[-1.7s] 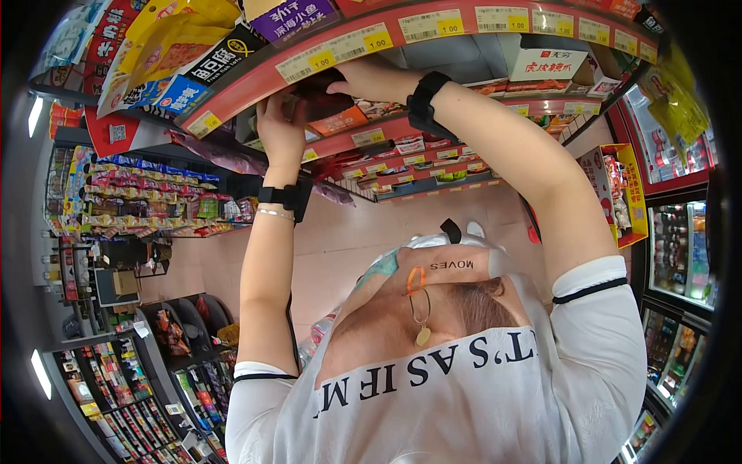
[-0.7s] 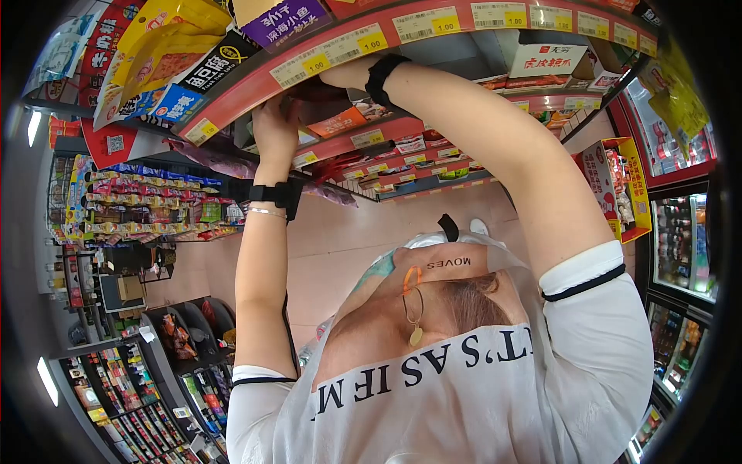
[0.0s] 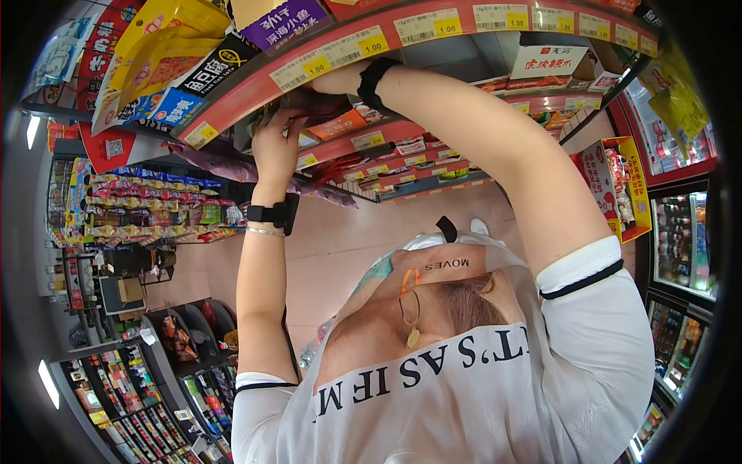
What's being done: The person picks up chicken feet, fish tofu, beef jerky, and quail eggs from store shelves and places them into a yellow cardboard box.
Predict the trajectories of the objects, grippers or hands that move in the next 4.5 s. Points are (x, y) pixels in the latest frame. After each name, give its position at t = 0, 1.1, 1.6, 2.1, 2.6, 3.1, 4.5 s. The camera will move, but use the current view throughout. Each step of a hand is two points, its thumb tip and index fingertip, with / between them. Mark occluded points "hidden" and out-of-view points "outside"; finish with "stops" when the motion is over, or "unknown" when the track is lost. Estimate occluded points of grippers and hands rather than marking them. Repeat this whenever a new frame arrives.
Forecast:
red beef snack packet: hidden (291, 128) (455, 157) (624, 207) (628, 166) (619, 163) (609, 171)
bunch of orange snack packets: hidden (423, 98) (564, 171) (641, 270) (650, 264) (658, 229) (620, 164)
left hand: (301, 118)/(298, 112) (267, 134)/(271, 123) (404, 137)/(403, 129) (620, 185)/(612, 180) (624, 148)/(617, 148) (617, 147)/(612, 147) (602, 152)/(604, 147)
right hand: (294, 71)/(288, 59) (465, 124)/(460, 105) (589, 193)/(586, 180) (649, 281)/(644, 275) (654, 278)/(650, 274) (662, 246)/(656, 243) (634, 194)/(630, 195)

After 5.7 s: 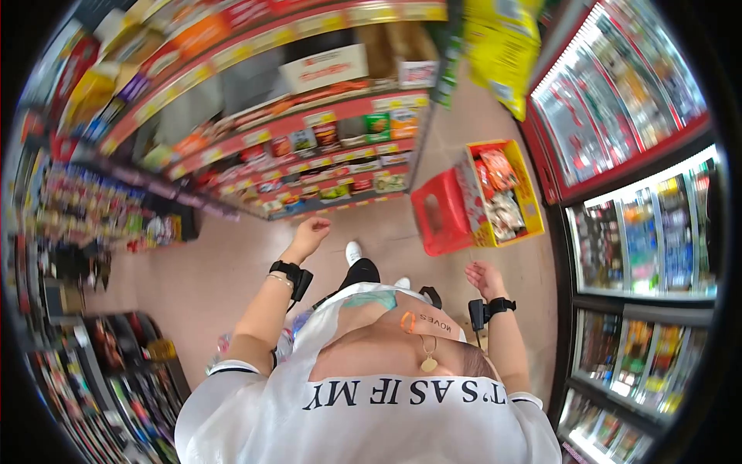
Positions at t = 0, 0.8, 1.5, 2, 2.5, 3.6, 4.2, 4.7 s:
left hand: (329, 230)/(328, 224) (165, 198)/(164, 189) (152, 142)/(153, 132) (159, 146)/(155, 132) (152, 134)/(155, 124) (150, 137)/(146, 128) (141, 139)/(136, 129) (138, 146)/(138, 140)
right hand: (479, 261)/(472, 261) (292, 192)/(290, 192) (147, 145)/(140, 138) unknown

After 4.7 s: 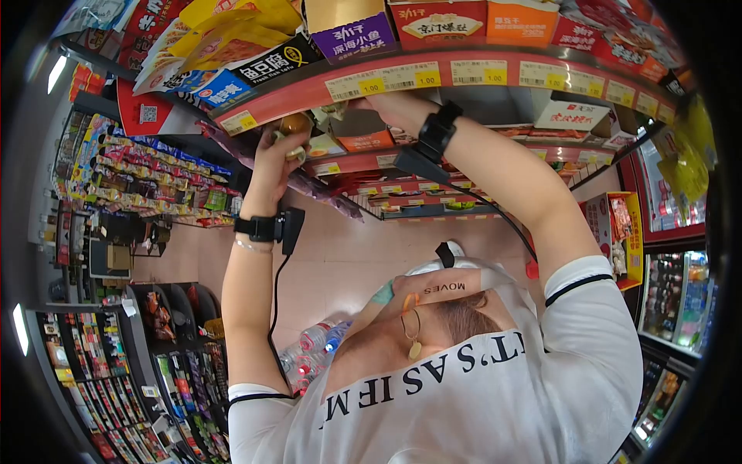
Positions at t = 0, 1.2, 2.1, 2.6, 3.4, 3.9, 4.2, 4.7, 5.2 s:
large bunch of green egg packets: (304, 123) (607, 299) (636, 275) (627, 234) (609, 216) (607, 217) (607, 217) (607, 217) hidden
left hand: (301, 132)/(294, 121) (608, 302)/(602, 289) (642, 266)/(635, 274) (633, 225)/(625, 222) (612, 213)/(610, 202) (614, 212)/(616, 204) (597, 210)/(600, 204) (529, 275)/(526, 265) (436, 334)/(431, 329)
right hand: (345, 84)/(341, 76) (623, 300)/(616, 288) (643, 275)/(639, 271) (633, 229)/(632, 228) (605, 220)/(607, 217) (620, 235)/(618, 232) (641, 273)/(639, 271) (638, 308)/(636, 305) (600, 283)/(596, 280)

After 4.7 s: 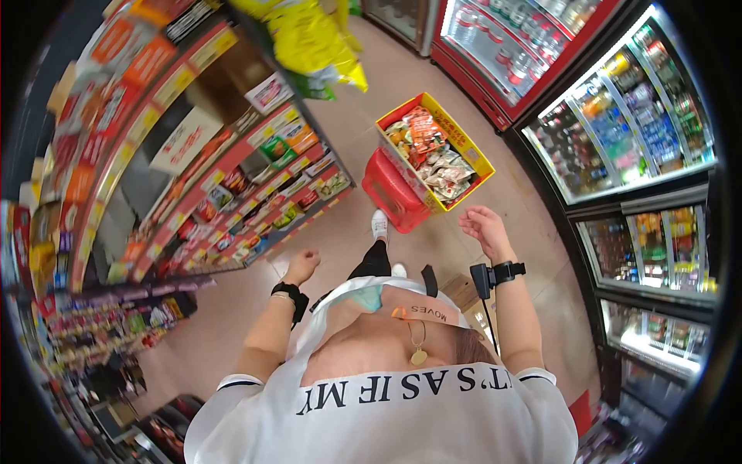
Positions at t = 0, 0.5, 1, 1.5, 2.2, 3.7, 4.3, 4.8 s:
left hand: (317, 259)/(314, 251) (288, 345)/(287, 343) (239, 371)/(241, 369) (131, 306)/(128, 300) (110, 258)/(108, 251) (114, 259)/(114, 250) (113, 254)/(111, 244) (113, 249)/(106, 238)
right hand: (472, 212)/(467, 210) (360, 231)/(356, 230) (206, 278)/(206, 277) (125, 287)/(119, 280) (97, 254)/(97, 250) (90, 258)/(92, 256) (95, 253)/(97, 250) (102, 248)/(99, 239)

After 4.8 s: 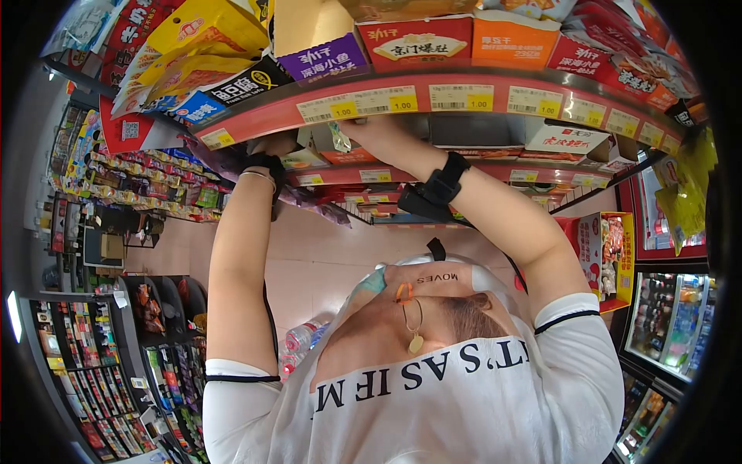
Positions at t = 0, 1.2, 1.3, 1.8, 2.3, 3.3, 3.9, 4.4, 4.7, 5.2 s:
small bunch of green egg packets: (342, 135) (491, 225) (517, 254) (598, 345) (622, 353) (614, 259) (603, 247) stops
small bunch of green egg packets: hidden (303, 203) (332, 210) (477, 245) (560, 270) (595, 223) (595, 233) (595, 227) stops
left hand: (298, 125)/(292, 104) (333, 224)/(313, 208) (364, 234)/(348, 217) (508, 290)/(513, 272) (595, 302)/(593, 293) (625, 235)/(618, 228) (615, 238)/(619, 223) (613, 230)/(618, 219) (612, 235)/(617, 225) (558, 272)/(562, 264)
right hand: (338, 126)/(336, 108) (492, 235)/(504, 200) (515, 266)/(532, 234) (599, 350)/(613, 339) (625, 356)/(632, 348) (619, 255)/(619, 256) (604, 241)/(609, 244) (615, 249)/(614, 247) (633, 281)/(631, 277) (620, 327)/(618, 322)

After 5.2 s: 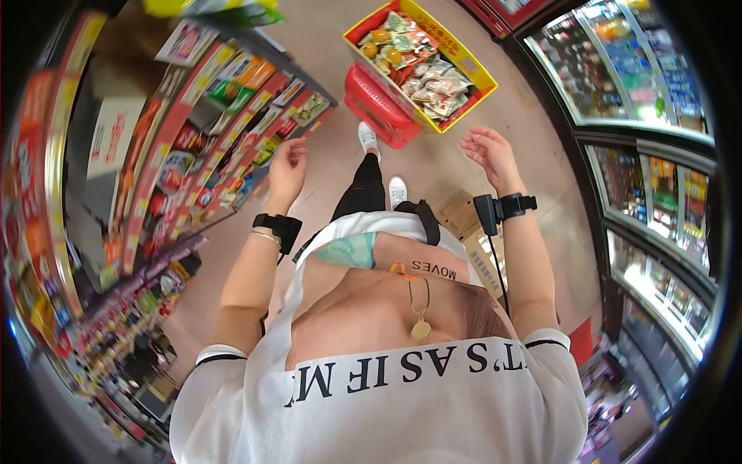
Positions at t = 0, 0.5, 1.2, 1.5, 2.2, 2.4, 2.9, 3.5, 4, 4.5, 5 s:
small bunch of green egg packets: hidden hidden hidden hidden hidden hidden hidden hidden hidden (97, 312) (111, 297)
left hand: (303, 156)/(302, 143) (250, 261)/(242, 251) (181, 319)/(175, 313) (152, 314)/(146, 310) (90, 281)/(85, 274) (84, 258)/(79, 250) (91, 256)/(83, 248) (96, 260)/(89, 249) (92, 267)/(84, 261) (99, 310)/(91, 309) (116, 299)/(98, 289)
right hand: (477, 134)/(471, 129) (372, 152)/(366, 147) (157, 275)/(154, 270) (116, 297)/(108, 293) (91, 276)/(88, 270) (88, 277)/(84, 272) (85, 271)/(82, 264) (85, 268)/(84, 261) (86, 268)/(83, 263) (80, 284)/(77, 281) (83, 294)/(79, 292)

